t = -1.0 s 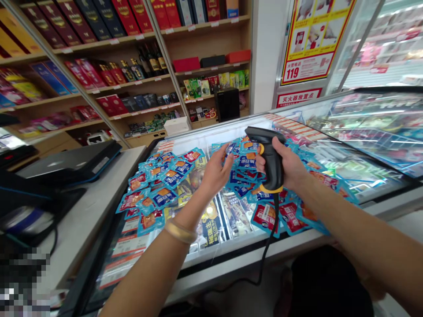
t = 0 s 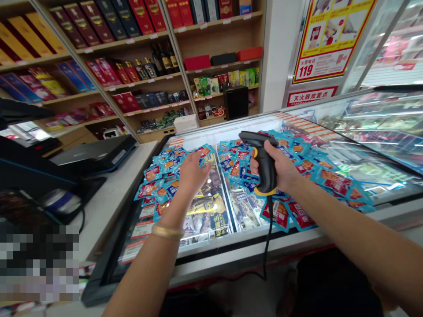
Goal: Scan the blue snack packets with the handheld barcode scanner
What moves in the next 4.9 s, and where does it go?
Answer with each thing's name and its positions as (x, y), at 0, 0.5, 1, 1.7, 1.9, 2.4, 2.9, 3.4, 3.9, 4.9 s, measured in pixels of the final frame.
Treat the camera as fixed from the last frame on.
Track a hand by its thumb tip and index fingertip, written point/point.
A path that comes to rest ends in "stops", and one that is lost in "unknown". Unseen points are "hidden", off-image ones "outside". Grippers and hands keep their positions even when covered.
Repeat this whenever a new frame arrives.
black and yellow barcode scanner: (264, 161) (232, 184) (231, 188) (231, 188) (232, 187) (233, 185) (233, 184) (292, 154) (305, 156) (229, 188)
blue snack packet: hidden (188, 173) (195, 179) (194, 171) (196, 169) (195, 169) (196, 169) (249, 149) (269, 154) hidden
left hand: (208, 163)/(203, 153) (194, 178)/(185, 168) (200, 182)/(191, 172) (189, 168)/(191, 170) (193, 169)/(193, 169) (199, 170)/(190, 168) (199, 170)/(193, 166) (249, 152)/(256, 141) (267, 165)/(262, 147) (183, 171)/(185, 172)
right hand: (262, 139)/(256, 156) (226, 166)/(223, 180) (223, 169)/(221, 183) (223, 169)/(222, 183) (224, 168)/(221, 182) (228, 164)/(223, 179) (227, 165)/(223, 180) (296, 130)/(282, 147) (310, 134)/(295, 150) (223, 169)/(219, 183)

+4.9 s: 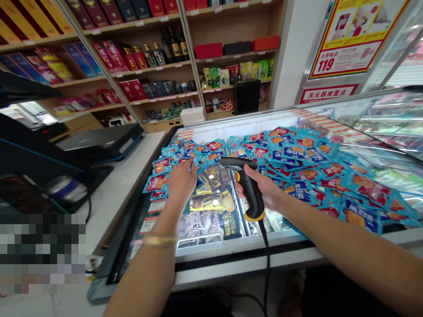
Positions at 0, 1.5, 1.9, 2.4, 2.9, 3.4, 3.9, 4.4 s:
black and yellow barcode scanner: (249, 187) (325, 160) (347, 164) (271, 171) (244, 191) (246, 190) stops
blue snack packet: (187, 165) (275, 138) (297, 148) hidden hidden hidden hidden hidden
blue snack packet: hidden hidden hidden hidden (194, 183) (189, 173) (202, 171) (204, 170)
left hand: (195, 165)/(196, 165) (271, 145)/(276, 135) (300, 154)/(295, 140) (204, 166)/(195, 151) (202, 190)/(194, 167) (187, 163)/(192, 160) (201, 166)/(201, 167) (203, 167)/(205, 164)
right hand: (244, 165)/(237, 180) (331, 133)/(312, 152) (355, 139)/(335, 155) (266, 145)/(258, 165) (236, 169)/(232, 185) (241, 167)/(234, 184) stops

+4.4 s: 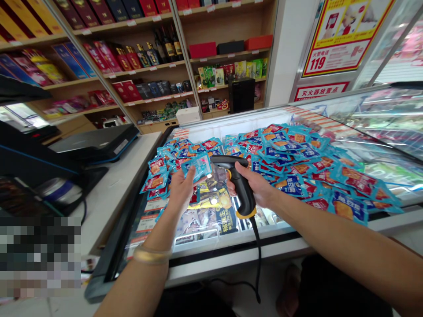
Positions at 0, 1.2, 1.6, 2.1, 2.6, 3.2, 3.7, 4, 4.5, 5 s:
black and yellow barcode scanner: (241, 184) (339, 155) (271, 170) (242, 191) (243, 193) (241, 196) (310, 172) (360, 175) (348, 173) (248, 177)
blue snack packet: (199, 167) (292, 148) hidden hidden hidden hidden hidden hidden hidden hidden
blue snack packet with red label: hidden hidden hidden (190, 190) (189, 171) (192, 171) (253, 165) (314, 173) (311, 176) hidden
left hand: (197, 165)/(199, 162) (294, 160)/(290, 134) (210, 174)/(204, 160) (197, 200)/(194, 182) (179, 159)/(194, 161) (181, 159)/(198, 162) (260, 172)/(253, 154) (313, 185)/(309, 163) (280, 176)/(276, 161) (212, 200)/(202, 181)
right hand: (233, 161)/(228, 177) (350, 130)/(325, 148) (269, 144)/(258, 163) (234, 169)/(230, 185) (235, 170)/(230, 188) (232, 175)/(229, 193) (312, 143)/(292, 164) (368, 151)/(345, 169) (354, 148)/(330, 163) (243, 154)/(237, 171)

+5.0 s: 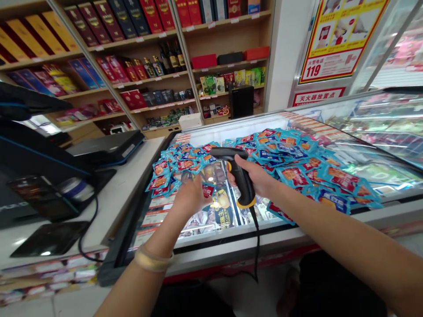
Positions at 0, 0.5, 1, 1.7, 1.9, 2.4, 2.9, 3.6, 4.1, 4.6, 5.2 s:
black and yellow barcode scanner: (241, 175) (242, 178) (240, 184) (240, 187) (255, 172) (347, 158) (330, 164) (227, 179) (232, 180) (233, 179) (232, 185)
blue snack packet with red label: (207, 191) (201, 171) (200, 172) (197, 171) (213, 156) (302, 173) (298, 175) hidden hidden hidden hidden
blue snack packet: hidden hidden hidden hidden hidden hidden hidden (165, 169) (186, 171) (178, 166) (188, 166)
left hand: (211, 199)/(202, 182) (214, 169)/(208, 163) (189, 158)/(207, 162) (187, 155)/(200, 159) (219, 154)/(218, 151) (309, 185)/(301, 164) (294, 180)/(288, 162) (179, 175)/(169, 166) (196, 172)/(184, 173) (178, 164)/(180, 163) (187, 163)/(191, 163)
right hand: (235, 155)/(231, 171) (237, 159)/(234, 173) (234, 164)/(230, 179) (231, 168)/(228, 183) (249, 151)/(244, 169) (355, 133)/(332, 149) (331, 142)/(316, 158) (219, 160)/(219, 174) (226, 161)/(223, 177) (227, 160)/(223, 175) (223, 166)/(220, 181)

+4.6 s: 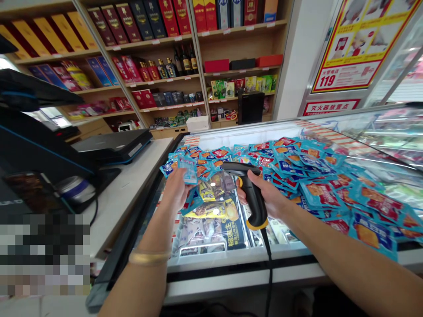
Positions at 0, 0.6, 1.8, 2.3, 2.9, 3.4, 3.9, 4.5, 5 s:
black and yellow barcode scanner: (252, 192) (250, 199) (404, 182) (381, 182) (257, 186) (256, 193) (255, 202) (255, 205) (253, 210)
blue snack packet: (188, 171) (199, 172) (321, 186) (324, 190) hidden hidden hidden hidden hidden
blue snack packet with red label: hidden hidden hidden hidden (188, 184) (188, 177) (196, 184) (201, 186) (206, 189)
left hand: (187, 169)/(189, 167) (197, 169)/(202, 169) (327, 197)/(323, 178) (316, 195)/(312, 177) (198, 191)/(181, 176) (175, 165)/(190, 163) (182, 176)/(206, 170) (217, 194)/(219, 188) (223, 202)/(218, 204)
right hand: (246, 170)/(239, 186) (241, 176)/(235, 192) (415, 153)/(385, 171) (386, 156)/(365, 174) (249, 163)/(244, 179) (251, 171)/(245, 186) (247, 179)/(240, 195) (247, 182)/(239, 199) (243, 189)/(236, 204)

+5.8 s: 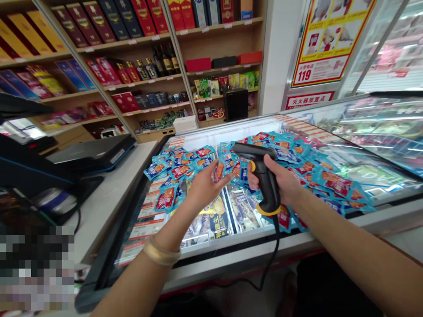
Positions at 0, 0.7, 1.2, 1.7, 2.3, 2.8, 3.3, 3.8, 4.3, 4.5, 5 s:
black and yellow barcode scanner: (265, 176) (318, 163) (306, 163) (229, 187) (231, 192) (231, 193) (243, 178) (315, 158) (288, 162) (248, 173) (230, 184)
blue snack packet with red label: (219, 172) (283, 162) hidden hidden hidden hidden hidden hidden hidden hidden hidden
blue snack packet with red label: (166, 199) (166, 199) (166, 199) (169, 193) (183, 178) (190, 181) (201, 168) (272, 151) hidden hidden hidden
left hand: (233, 176)/(222, 163) (294, 170)/(276, 144) (218, 169)/(206, 152) (176, 196)/(163, 181) (177, 171)/(188, 171) (189, 173)/(196, 176) (208, 167)/(208, 163) (276, 157)/(272, 145) (237, 160)/(233, 146) (192, 167)/(185, 156) (183, 185)/(171, 171)
right hand: (263, 154)/(252, 171) (322, 143)/(307, 157) (309, 140)/(293, 156) (221, 167)/(219, 182) (224, 171)/(220, 187) (224, 172)/(219, 189) (240, 157)/(232, 174) (322, 134)/(305, 152) (290, 138)/(279, 156) (244, 149)/(239, 166) (225, 165)/(221, 180)

